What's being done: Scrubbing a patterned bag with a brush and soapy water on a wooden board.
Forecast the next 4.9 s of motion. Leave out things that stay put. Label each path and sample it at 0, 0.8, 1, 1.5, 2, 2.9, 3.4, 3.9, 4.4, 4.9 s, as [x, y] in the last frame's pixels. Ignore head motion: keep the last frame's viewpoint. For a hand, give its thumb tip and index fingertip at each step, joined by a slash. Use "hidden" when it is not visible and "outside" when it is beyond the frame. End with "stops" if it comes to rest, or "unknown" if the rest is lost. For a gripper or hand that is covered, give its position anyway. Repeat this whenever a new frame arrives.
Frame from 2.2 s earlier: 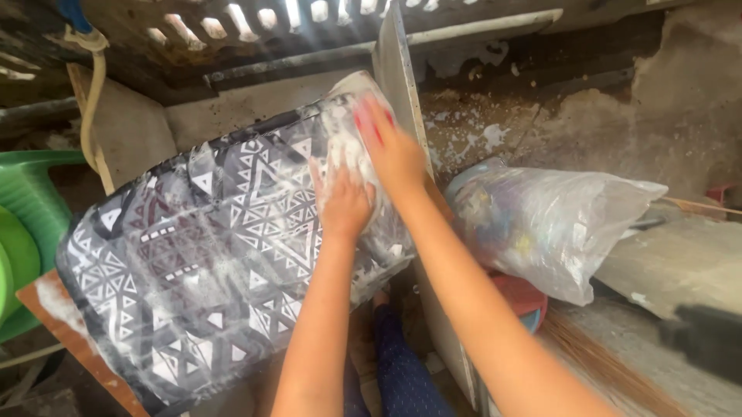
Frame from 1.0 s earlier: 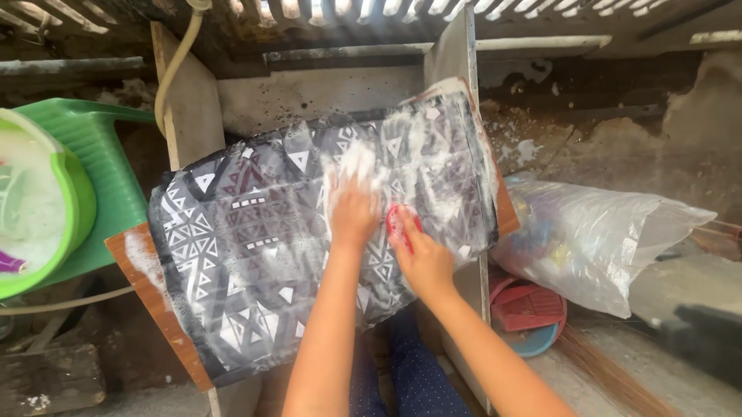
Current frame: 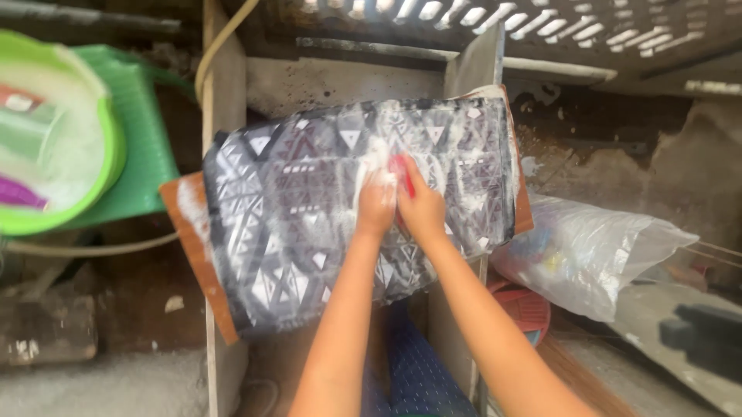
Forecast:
black-and-white patterned fabric bag: [359, 208] [349, 177] [358, 167] [351, 183] [362, 167] [381, 182] [366, 188] [360, 204] [369, 212] [353, 216]
red scrub brush: [401, 177] [317, 184] [301, 189] [280, 193] [272, 212] [272, 173] [236, 153] [259, 140] [231, 145] [281, 141]
left hand: [392, 181]/[387, 164] [285, 221]/[206, 223] [278, 217]/[245, 215] [282, 245]/[260, 246] [264, 202]/[250, 192] [287, 198]/[269, 182] [309, 192]/[263, 169] [355, 215]/[299, 181] [360, 209]/[295, 183] [376, 217]/[313, 174]
right hand: [398, 186]/[407, 155] [317, 224]/[315, 214] [302, 232]/[293, 215] [294, 232]/[285, 226] [274, 225]/[267, 194] [266, 188]/[263, 155] [236, 167]/[229, 138] [255, 158]/[252, 127] [231, 158]/[216, 132] [277, 155]/[275, 125]

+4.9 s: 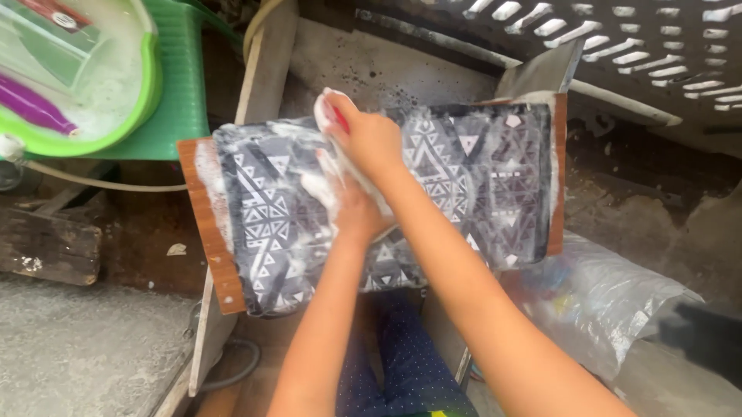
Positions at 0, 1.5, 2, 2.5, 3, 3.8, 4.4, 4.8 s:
black-and-white patterned fabric bag: [388, 206] [367, 203] [381, 202] [371, 199] [364, 203] stops
red scrub brush: [334, 116] [409, 100] [404, 105] [422, 92] [458, 115] [490, 206] [504, 216] [496, 120]
left hand: [411, 212]/[356, 155] [416, 218]/[406, 156] [400, 193]/[399, 150] [412, 202]/[404, 161] [435, 190]/[440, 155] [457, 231]/[446, 175] [483, 223]/[470, 156] [481, 241]/[452, 183]
right hand: [327, 130]/[331, 98] [404, 113]/[410, 85] [401, 115]/[405, 84] [414, 105]/[421, 72] [452, 128]/[459, 107] [481, 207]/[491, 184] [492, 220]/[503, 196] [487, 130]/[496, 106]

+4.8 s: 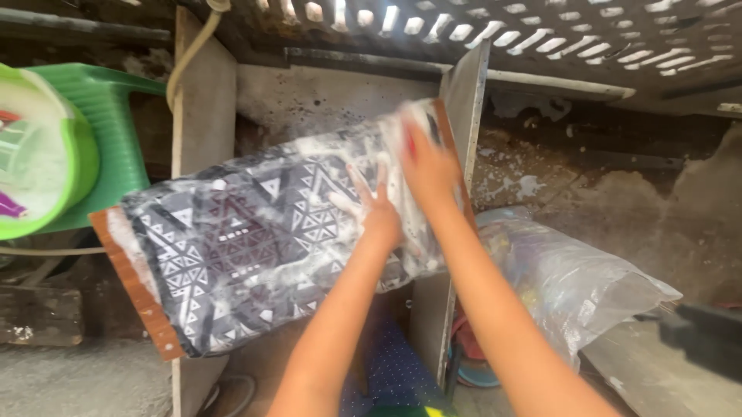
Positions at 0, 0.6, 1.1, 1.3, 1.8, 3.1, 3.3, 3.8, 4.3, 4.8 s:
black-and-white patterned fabric bag: [296, 229] [295, 228] [301, 217] [306, 203] [290, 220] [290, 218] [293, 220] [301, 201] [298, 202] [312, 187]
red scrub brush: [412, 137] [426, 191] [354, 214] [227, 251] [259, 250] [175, 232] [218, 286] [221, 279] [202, 276] [332, 230]
left hand: [416, 256]/[385, 201] [412, 252]/[386, 206] [270, 266]/[267, 244] [222, 290]/[210, 269] [208, 279]/[201, 263] [193, 281]/[183, 271] [201, 283]/[193, 272] [214, 276]/[214, 281] [213, 282]/[218, 281] [236, 270]/[217, 254]
right hand: [405, 147]/[409, 123] [416, 196]/[424, 173] [342, 222]/[349, 195] [232, 254]/[231, 227] [256, 253]/[264, 230] [158, 238]/[172, 215] [204, 290]/[213, 263] [213, 285]/[218, 262] [193, 281]/[193, 257] [304, 233]/[317, 209]

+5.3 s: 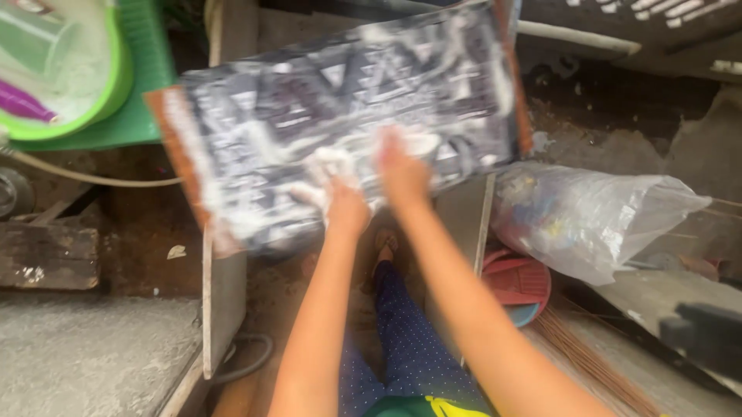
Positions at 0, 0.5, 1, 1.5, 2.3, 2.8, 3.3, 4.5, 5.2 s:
black-and-white patterned fabric bag: [354, 125] [359, 120] [348, 129] [326, 144] [316, 136] [314, 161] [373, 148] [376, 129] [337, 146]
red scrub brush: [390, 151] [454, 157] [462, 151] [375, 171] [375, 162] [362, 182] [400, 113] [341, 120] [285, 172]
left hand: [377, 191]/[337, 161] [405, 181]/[369, 153] [390, 191]/[375, 163] [315, 182]/[315, 181] [321, 171]/[290, 170] [279, 127]/[308, 79] [329, 113]/[329, 107] [294, 164]/[289, 131] [256, 164]/[233, 172]
right hand: [379, 153]/[384, 126] [455, 147]/[460, 132] [470, 134]/[477, 131] [383, 158]/[383, 153] [389, 143]/[392, 128] [347, 150]/[337, 123] [374, 83]/[368, 68] [341, 133]/[355, 117] [291, 183]/[284, 150]

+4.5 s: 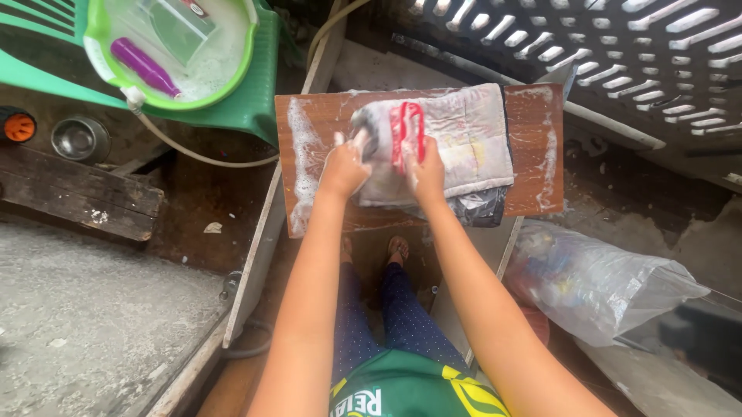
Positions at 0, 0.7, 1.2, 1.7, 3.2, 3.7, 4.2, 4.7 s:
black-and-white patterned fabric bag: [435, 151] [395, 158] [404, 150] [398, 153] [396, 174] [392, 174] [390, 170] [386, 164]
red scrub brush: [407, 137] [348, 167] [339, 151] [363, 159] [409, 160] [419, 142] [424, 111] [441, 98]
left hand: [359, 162]/[362, 135] [323, 156]/[301, 158] [325, 163]/[320, 159] [331, 161]/[321, 157] [358, 158]/[354, 127] [398, 158]/[399, 130] [402, 164]/[397, 129] [401, 155]/[390, 120]
right hand: [405, 147]/[419, 136] [350, 178]/[354, 149] [332, 152]/[335, 126] [359, 168]/[359, 146] [404, 167]/[405, 139] [409, 152]/[409, 124] [411, 125]/[418, 93] [430, 113]/[437, 80]

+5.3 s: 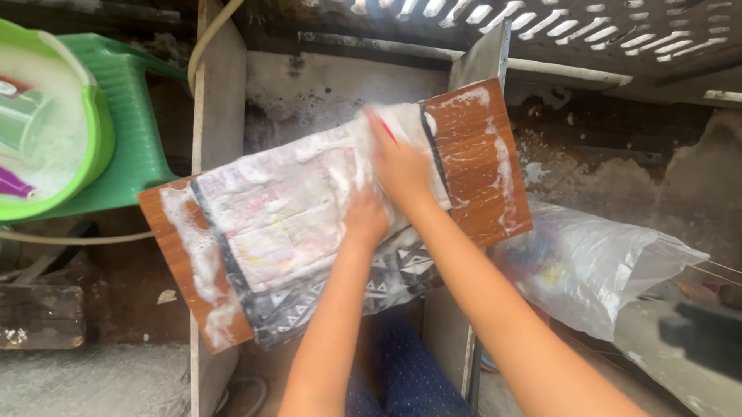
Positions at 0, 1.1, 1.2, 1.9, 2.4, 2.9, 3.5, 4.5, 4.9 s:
black-and-white patterned fabric bag: [327, 222] [316, 208] [316, 210] [329, 193] [324, 179] [320, 158] [342, 199] [321, 173] [326, 160]
red scrub brush: [383, 131] [398, 116] [413, 158] [398, 232] [376, 253] [352, 200] [382, 164] [303, 182] [302, 235]
left hand: [387, 202]/[382, 183] [378, 188]/[366, 157] [374, 182]/[370, 146] [325, 233]/[318, 199] [311, 223]/[315, 196] [304, 187]/[305, 180] [342, 171]/[339, 166] [257, 197]/[255, 187] [261, 201]/[252, 196]
right hand: [376, 148]/[368, 111] [389, 132]/[383, 104] [402, 171]/[399, 141] [412, 215]/[405, 219] [388, 243]/[375, 236] [374, 194]/[365, 188] [396, 154]/[381, 141] [304, 161]/[303, 152] [299, 240]/[318, 234]

